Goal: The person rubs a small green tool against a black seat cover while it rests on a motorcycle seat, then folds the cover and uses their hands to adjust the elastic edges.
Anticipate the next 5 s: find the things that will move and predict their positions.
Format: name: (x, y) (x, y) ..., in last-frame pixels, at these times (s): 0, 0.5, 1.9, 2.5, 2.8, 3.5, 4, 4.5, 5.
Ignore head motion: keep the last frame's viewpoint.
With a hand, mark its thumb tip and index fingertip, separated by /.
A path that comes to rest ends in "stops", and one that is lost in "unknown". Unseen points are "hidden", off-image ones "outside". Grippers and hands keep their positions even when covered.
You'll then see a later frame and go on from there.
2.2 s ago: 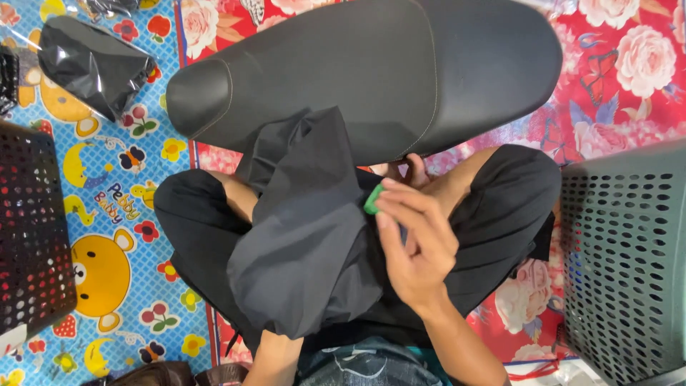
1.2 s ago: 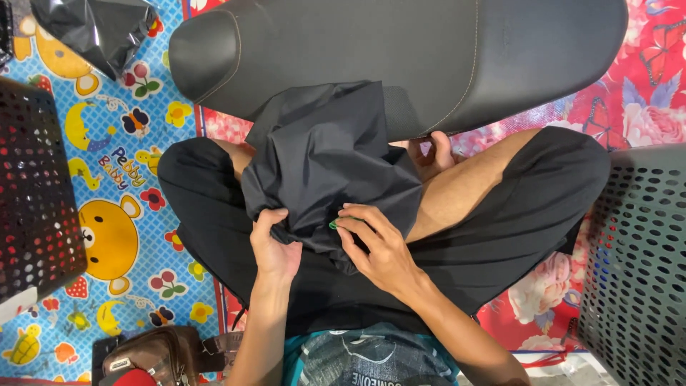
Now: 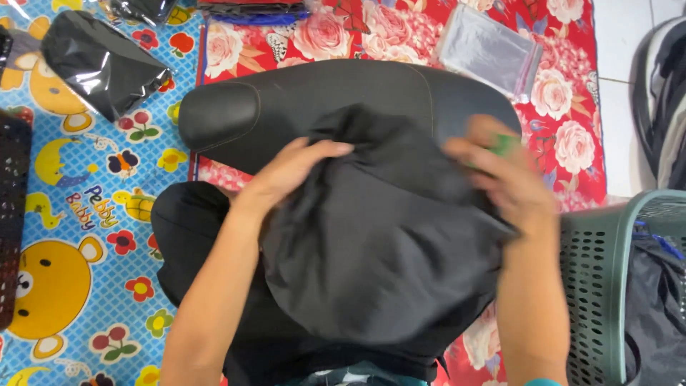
black fabric seat cover: (381, 225) (315, 166) (305, 128) (301, 139) stops
small green scouring pad: (502, 146) (357, 104) (303, 133) (312, 99) (283, 102) (258, 105) (258, 103) (254, 115) (250, 118)
left hand: (360, 150)/(348, 150) (256, 100)/(259, 116) (279, 127)/(258, 72) (277, 148)/(263, 79) (279, 150)/(262, 78) (276, 148)/(261, 79) (277, 151)/(260, 78) (276, 144)/(260, 79) (277, 150)/(259, 77)
right hand: (464, 155)/(477, 153) (327, 118)/(348, 107) (282, 165)/(304, 124) (296, 104)/(315, 103) (270, 101)/(280, 102) (259, 123)/(254, 116) (260, 130)/(253, 119) stops

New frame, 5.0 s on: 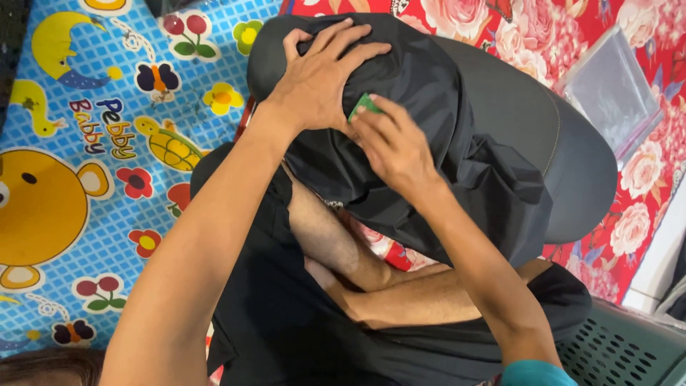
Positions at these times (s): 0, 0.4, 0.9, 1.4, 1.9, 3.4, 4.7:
black fabric seat cover: (407, 145) (408, 142) (410, 146) (409, 145) (411, 147) (421, 154) (417, 145)
small green scouring pad: (363, 107) (371, 95) (364, 106) (364, 108) (364, 110) (468, 120) (432, 74)
left hand: (365, 146)/(384, 45) (365, 136)/(383, 46) (365, 135)/(384, 48) (364, 135)/(384, 46) (365, 136)/(384, 46) (387, 132)/(410, 105) (417, 115)/(381, 36)
right hand: (365, 128)/(360, 111) (363, 125)/(363, 113) (359, 121)/(361, 113) (359, 124)/(361, 112) (362, 127)/(360, 115) (483, 127)/(474, 122) (448, 83)/(440, 68)

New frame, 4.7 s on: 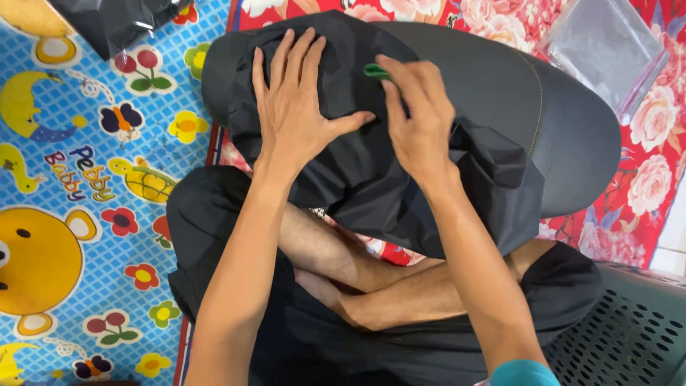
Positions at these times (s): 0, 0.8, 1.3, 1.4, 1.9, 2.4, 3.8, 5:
black fabric seat cover: (381, 145) (374, 139) (376, 141) (375, 133) (373, 135) (373, 136) (412, 164) (426, 204)
small green scouring pad: (376, 72) (336, 82) (326, 78) (339, 47) (347, 48) (374, 58) (484, 95) (560, 163)
left hand: (376, 113)/(324, 39) (376, 119)/(310, 26) (374, 118)/(290, 23) (378, 118)/(290, 21) (378, 121)/(290, 24) (378, 122)/(294, 25) (185, 73)/(171, 77) (394, 153)/(372, 134)
right hand: (396, 78)/(381, 64) (361, 98)/(341, 88) (352, 85)/(335, 75) (353, 67)/(339, 61) (360, 69)/(346, 61) (390, 78)/(376, 69) (501, 100)/(488, 92) (564, 160)/(557, 155)

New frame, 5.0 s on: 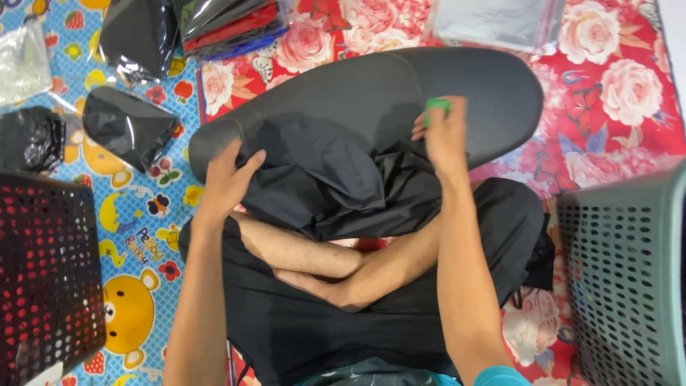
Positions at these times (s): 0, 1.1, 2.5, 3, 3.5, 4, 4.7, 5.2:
black fabric seat cover: (332, 180) (331, 257) (273, 262) (276, 257) (292, 77) (338, 160) (339, 154) (347, 151)
small green scouring pad: (436, 108) (508, 190) (527, 186) (496, 198) (575, 147) (552, 174) hidden hidden
left hand: (269, 149)/(260, 145) (159, 184)/(156, 192) (32, 216)/(49, 203) (77, 231)/(96, 220) (102, 211)/(99, 191) (199, 215)/(215, 211) (321, 139)/(329, 153) (318, 166)/(325, 169)
right hand: (435, 105)/(432, 104) (490, 206)/(500, 202) (505, 216)/(506, 198) (457, 214)/(498, 200) (571, 137)/(567, 136) (522, 156)/(545, 167) (514, 287)/(522, 284) (478, 239)/(489, 240)

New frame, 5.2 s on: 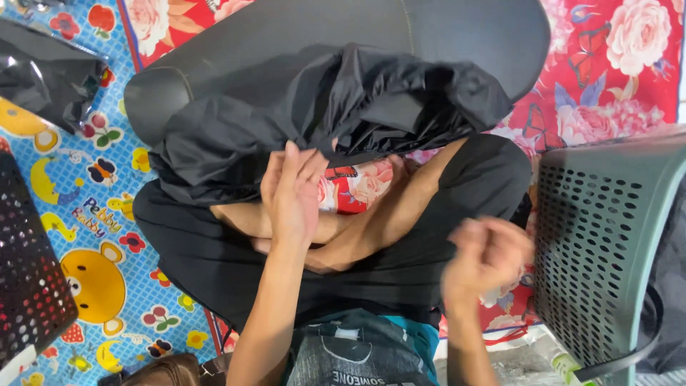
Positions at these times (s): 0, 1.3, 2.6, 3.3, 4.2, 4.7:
black fabric seat cover: (327, 120) (348, 149) (355, 136) (367, 130) (356, 144) (349, 155)
small black thread snips: hidden hidden (555, 251) (487, 255) (429, 246) (363, 237)
left hand: (294, 145)/(301, 146) (347, 210)/(335, 197) (330, 176)/(326, 182) (319, 165)/(312, 173) (333, 191)/(329, 188) (345, 217)/(342, 216)
right hand: (468, 221)/(479, 222) (381, 183)/(375, 186) (441, 223)/(432, 210) (483, 256)/(497, 253) (493, 249)/(492, 232) (369, 241)/(358, 220)

